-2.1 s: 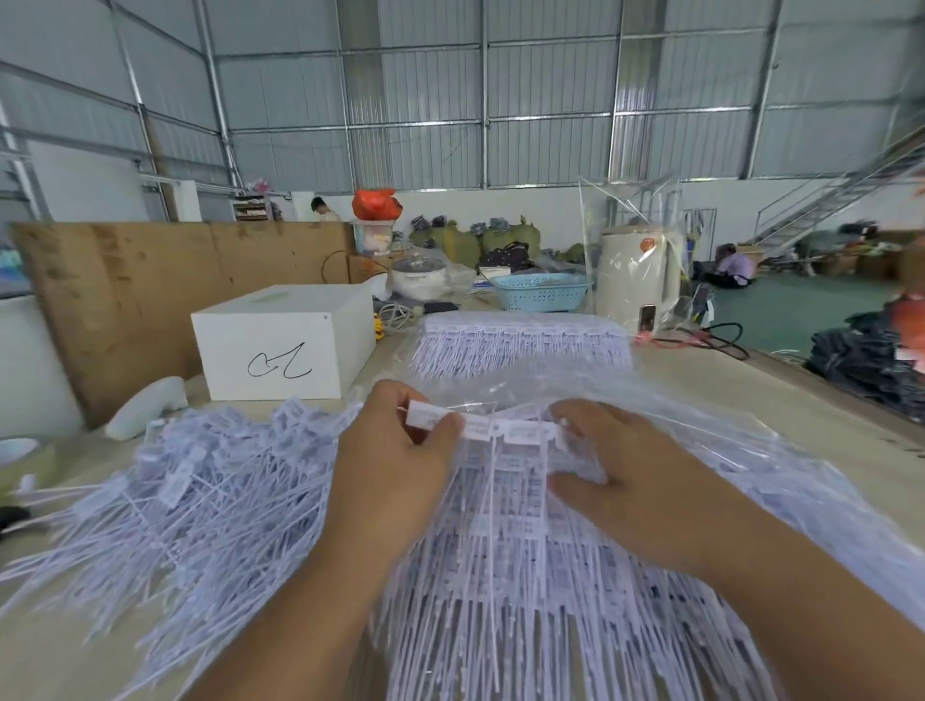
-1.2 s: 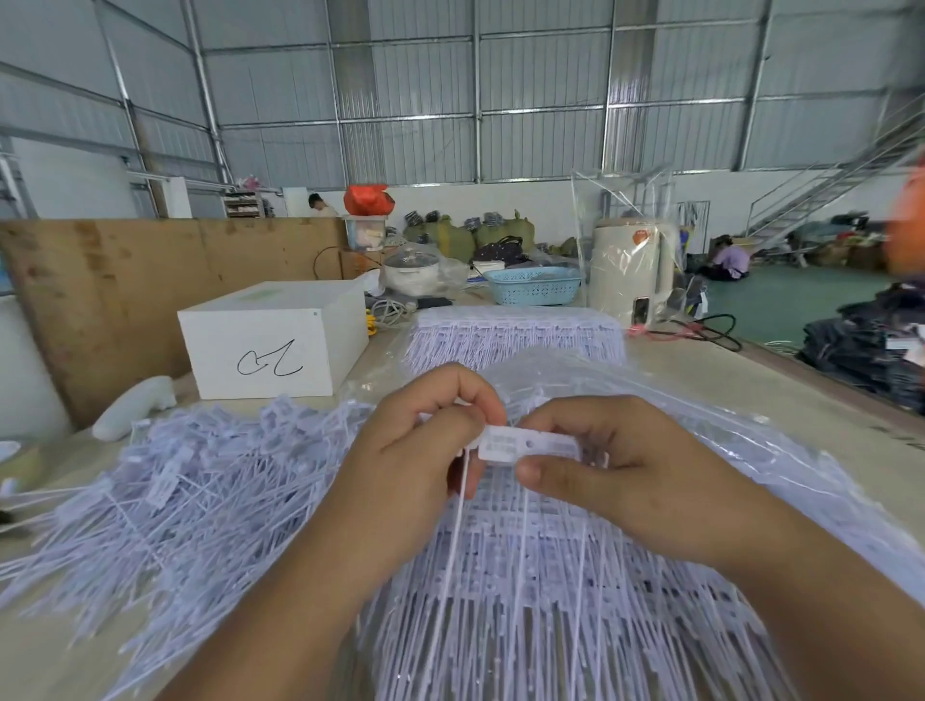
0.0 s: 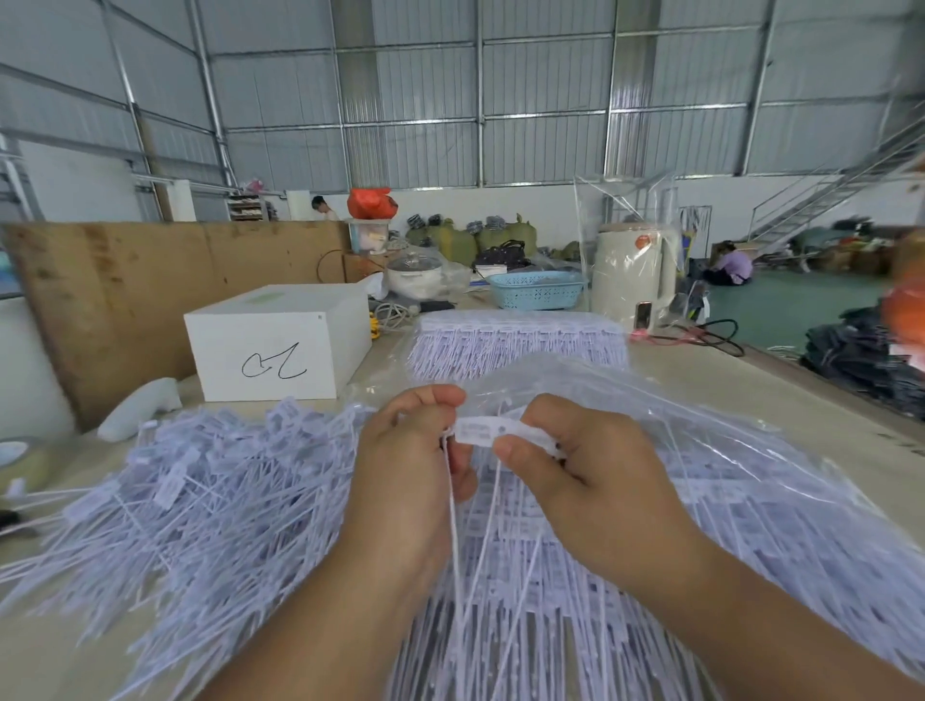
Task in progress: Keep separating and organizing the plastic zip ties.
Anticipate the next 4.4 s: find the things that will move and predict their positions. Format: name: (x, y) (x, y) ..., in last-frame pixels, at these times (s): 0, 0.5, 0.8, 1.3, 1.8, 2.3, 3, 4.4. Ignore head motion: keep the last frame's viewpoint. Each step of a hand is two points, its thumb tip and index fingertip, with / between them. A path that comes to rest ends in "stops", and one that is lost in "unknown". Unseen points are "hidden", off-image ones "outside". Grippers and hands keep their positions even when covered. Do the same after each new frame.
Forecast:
bunch of white tag zip ties: (481, 432) (482, 433) (491, 423) (496, 433) (495, 433) (493, 453) (489, 461) (472, 452)
left hand: (449, 415)/(472, 399) (459, 415)/(475, 399) (469, 394)/(499, 408) (511, 400)/(513, 417) (483, 374)/(513, 419) (527, 432)/(512, 445) (541, 428)/(532, 461) (546, 446)/(509, 454)
right hand: (494, 435)/(535, 467) (490, 434)/(489, 467) (494, 437)/(488, 409) (520, 448)/(514, 477) (489, 447)/(484, 402) (497, 468)/(535, 509) (486, 480)/(487, 374) (472, 493)/(479, 373)

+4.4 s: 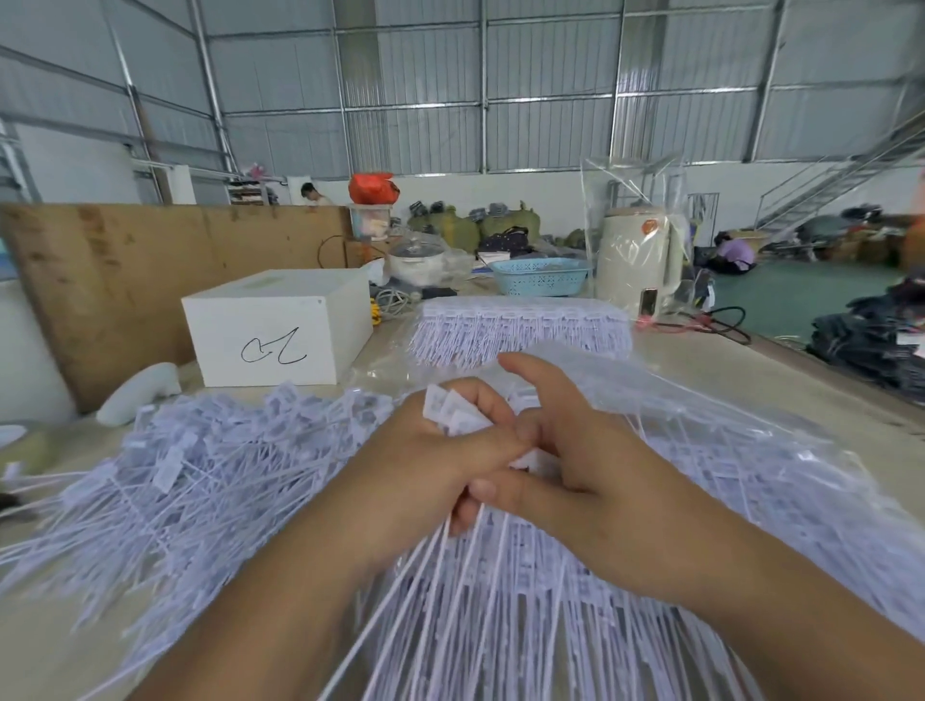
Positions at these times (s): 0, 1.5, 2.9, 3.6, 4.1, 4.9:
bunch of white tag zip ties: (474, 437) (472, 436) (405, 428) (447, 412) (455, 409) (461, 416)
left hand: (552, 430)/(513, 438) (525, 428)/(510, 421) (437, 363)/(426, 359) (474, 375)/(467, 373) (458, 367)/(452, 369) (496, 401)/(478, 372)
right hand: (475, 478)/(482, 355) (510, 449)/(518, 460) (514, 389)/(521, 430) (506, 445)/(521, 476) (502, 412)/(490, 445) (498, 435)/(498, 453)

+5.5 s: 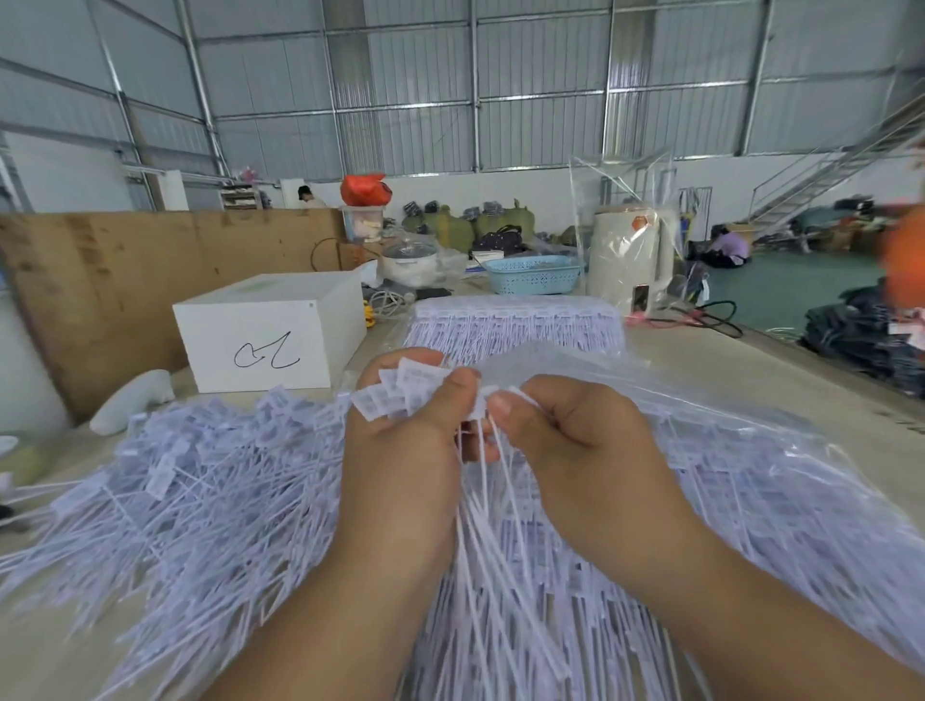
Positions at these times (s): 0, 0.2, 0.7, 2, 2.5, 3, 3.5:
bunch of white tag zip ties: (455, 409) (391, 407) (466, 425) (441, 398) (467, 434) (532, 398) (316, 374)
left hand: (469, 373)/(452, 359) (397, 358)/(400, 360) (514, 392)/(504, 391) (454, 366)/(438, 356) (464, 359)/(492, 372) (574, 532)/(579, 461) (345, 412)/(306, 394)
right hand: (488, 394)/(532, 457) (542, 356)/(561, 415) (516, 440)/(492, 328) (482, 389)/(486, 408) (443, 437)/(436, 429) (513, 387)/(520, 383) (463, 418)/(488, 372)

